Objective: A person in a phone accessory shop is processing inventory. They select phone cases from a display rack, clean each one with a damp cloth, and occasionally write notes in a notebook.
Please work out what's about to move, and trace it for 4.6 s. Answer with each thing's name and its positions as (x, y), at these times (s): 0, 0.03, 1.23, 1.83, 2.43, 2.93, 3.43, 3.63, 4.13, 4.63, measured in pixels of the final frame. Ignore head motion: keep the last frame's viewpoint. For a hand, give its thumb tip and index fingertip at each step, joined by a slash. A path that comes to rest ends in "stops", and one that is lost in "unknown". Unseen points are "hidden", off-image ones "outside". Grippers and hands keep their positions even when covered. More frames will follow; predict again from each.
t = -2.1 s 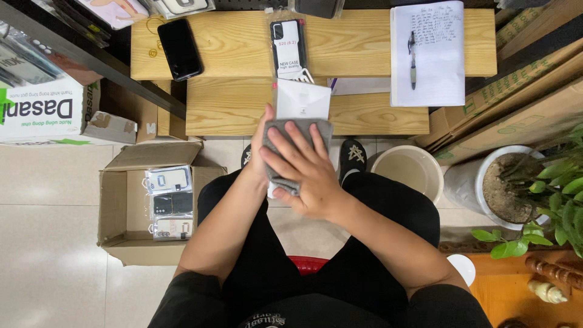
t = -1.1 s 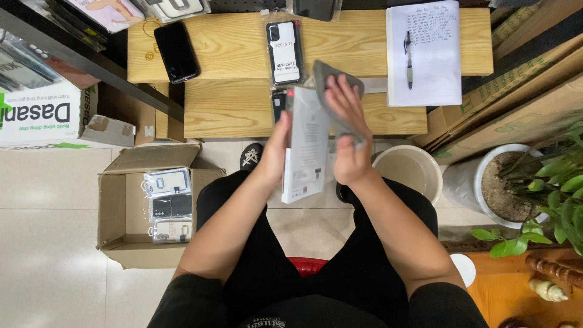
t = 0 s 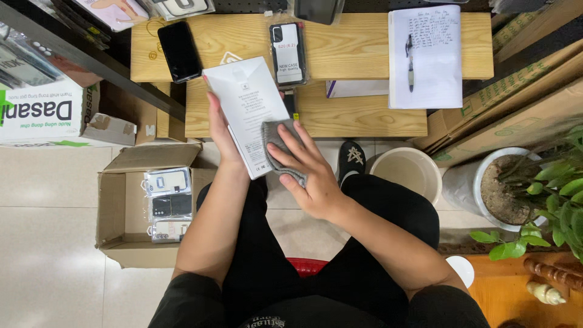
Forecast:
gray cleaning cloth: (282, 149) (282, 149) (273, 167) (289, 158) (302, 140) (317, 132) (315, 148) (313, 150) (329, 140) (322, 129)
black phone case in white-backed retail box: (250, 115) (248, 115) (267, 113) (279, 117) (253, 111) (246, 102) (278, 88) (281, 88) (275, 96) (295, 72)
left hand: (209, 98)/(252, 78) (206, 97)/(248, 76) (221, 88)/(266, 78) (227, 93)/(252, 86) (205, 100)/(240, 98) (234, 80)/(203, 76) (234, 90)/(251, 77) (254, 92)/(264, 77) (252, 90)/(261, 91) (278, 81)/(269, 59)
right hand: (282, 178)/(269, 151) (282, 179)/(269, 152) (270, 217)/(248, 183) (279, 196)/(269, 148) (301, 155)/(296, 125) (330, 130)/(316, 116) (323, 124)/(320, 113) (320, 124)/(319, 116) (327, 123)/(329, 136) (324, 107)/(321, 109)

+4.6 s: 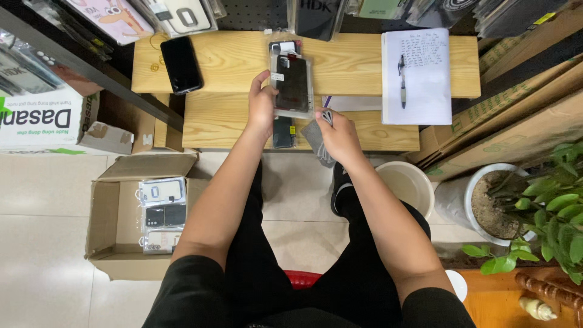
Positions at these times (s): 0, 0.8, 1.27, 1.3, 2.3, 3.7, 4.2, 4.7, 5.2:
gray cleaning cloth: (317, 138) (326, 125) (320, 125) (321, 125) (335, 105) (355, 102) (322, 106) (290, 141) (310, 152)
black phone case in white-backed retail box: (291, 84) (279, 60) stops
dark blue phone case in clear plastic bag: (284, 131) (284, 131) (284, 131) (284, 131) (263, 112) (306, 122) (305, 159) (281, 105) (261, 104)
left hand: (275, 92)/(267, 71) (292, 105)/(277, 64) (310, 115)/(306, 109) (309, 114)/(303, 111) (283, 133)/(250, 116) (310, 150)/(308, 122) (308, 158)/(322, 136) (263, 113)/(286, 109) (247, 99)/(247, 81)
right hand: (319, 118)/(317, 120) (332, 110)/(341, 133) (344, 104)/(342, 119) (344, 104)/(346, 118) (350, 94)/(341, 98) (368, 102)/(362, 98) (298, 136)/(300, 103) (269, 181)/(264, 150) (326, 134)/(329, 135)

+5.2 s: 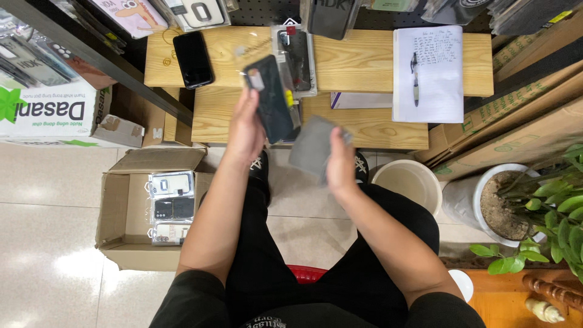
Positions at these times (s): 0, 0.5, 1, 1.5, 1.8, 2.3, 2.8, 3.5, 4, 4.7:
gray cleaning cloth: (317, 149) (323, 109) (299, 135) (290, 142) (322, 148) (330, 113) (315, 141) (334, 116) (313, 140) (343, 124)
dark blue phone case in clear plastic bag: (271, 98) (308, 156) (289, 101) (256, 93) (258, 96) (310, 125) (278, 105) (311, 124) (267, 97) (296, 110)
left hand: (256, 94)/(256, 76) (294, 113)/(329, 107) (269, 102)/(283, 89) (213, 74)/(244, 66) (248, 92)/(242, 80) (322, 131)/(325, 117) (268, 99)/(264, 85) (315, 123)/(316, 110) (248, 96)/(242, 84) (321, 123)/(321, 130)
right hand: (334, 131)/(336, 132) (300, 145)/(298, 110) (283, 173)/(275, 146) (286, 167)/(278, 156) (339, 125)/(340, 136) (332, 127)/(329, 92) (310, 125)/(304, 132) (331, 120)/(321, 111) (320, 124)/(319, 132) (345, 114)/(337, 110)

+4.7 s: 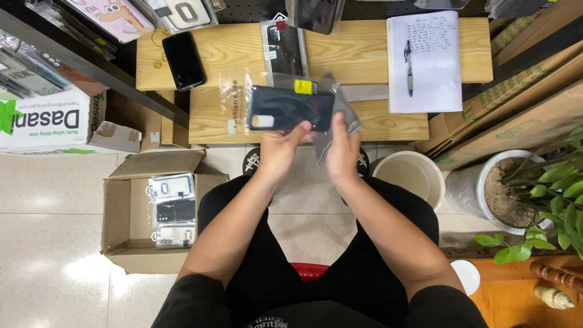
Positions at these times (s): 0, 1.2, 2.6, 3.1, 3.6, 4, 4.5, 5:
gray cleaning cloth: (337, 120) (366, 99) (359, 97) (302, 123) (345, 94) (342, 96) (315, 109) (348, 101)
dark blue phone case in clear plastic bag: (289, 108) (291, 102) (319, 125) (298, 92) (329, 152) (314, 139) (296, 132) (303, 131)
left hand: (314, 120)/(315, 127) (305, 125)/(300, 110) (309, 127)/(319, 119) (265, 107)/(300, 98) (333, 144)/(338, 117) (313, 138)/(314, 113) (298, 135)/(301, 110) (297, 125)/(298, 93)
right hand: (338, 110)/(330, 106) (369, 109)/(372, 102) (372, 100)/(368, 101) (281, 156)/(282, 123) (348, 112)/(349, 77) (350, 111)/(340, 105) (309, 134)/(312, 102) (350, 118)/(345, 93)

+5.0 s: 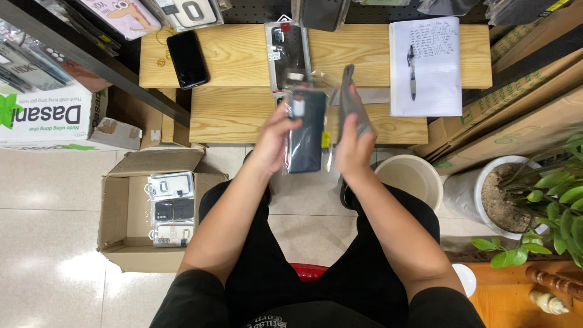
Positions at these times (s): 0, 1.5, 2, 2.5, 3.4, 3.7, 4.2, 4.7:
gray cleaning cloth: (352, 102) (320, 120) (323, 116) (347, 106) (321, 119) (345, 126) (315, 115) (321, 115)
dark blue phone case in clear plastic bag: (306, 131) (301, 146) (301, 145) (301, 139) (301, 148) (300, 143) (307, 167) (306, 157)
left hand: (301, 125)/(302, 94) (313, 139)/(321, 135) (316, 130)/(323, 124) (312, 125)/(314, 108) (311, 128)/(312, 107) (311, 130)/(306, 104) (315, 150)/(318, 126) (310, 146)/(307, 105)
right hand: (354, 119)/(349, 94) (315, 142)/(301, 121) (327, 136)/(311, 120) (350, 123)/(340, 99) (329, 134)/(313, 121) (358, 114)/(344, 120) (307, 151)/(293, 124) (324, 138)/(311, 118)

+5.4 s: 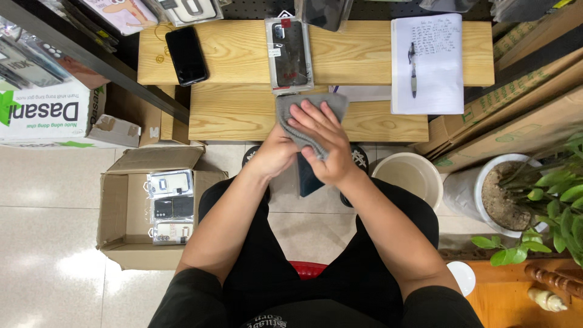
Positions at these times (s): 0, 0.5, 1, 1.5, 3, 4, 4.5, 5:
gray cleaning cloth: (310, 118) (312, 125) (324, 114) (321, 114) (320, 113) (345, 116) (348, 109) (305, 121)
dark blue phone case in clear plastic bag: (309, 171) (305, 180) (304, 164) (303, 145) (301, 165) (301, 149) (309, 153) (288, 93)
left hand: (320, 146)/(319, 109) (319, 153)/(326, 123) (301, 154)/(308, 110) (302, 139)/(302, 93) (300, 150)/(302, 114) (301, 141)/(304, 95) (307, 132)/(311, 113) (276, 94)/(302, 96)
right hand: (302, 153)/(288, 124) (296, 167)/(281, 133) (331, 139)/(315, 115) (333, 139)/(315, 108) (328, 139)/(309, 118) (360, 123)/(350, 110) (366, 110)/(360, 115) (277, 158)/(274, 127)

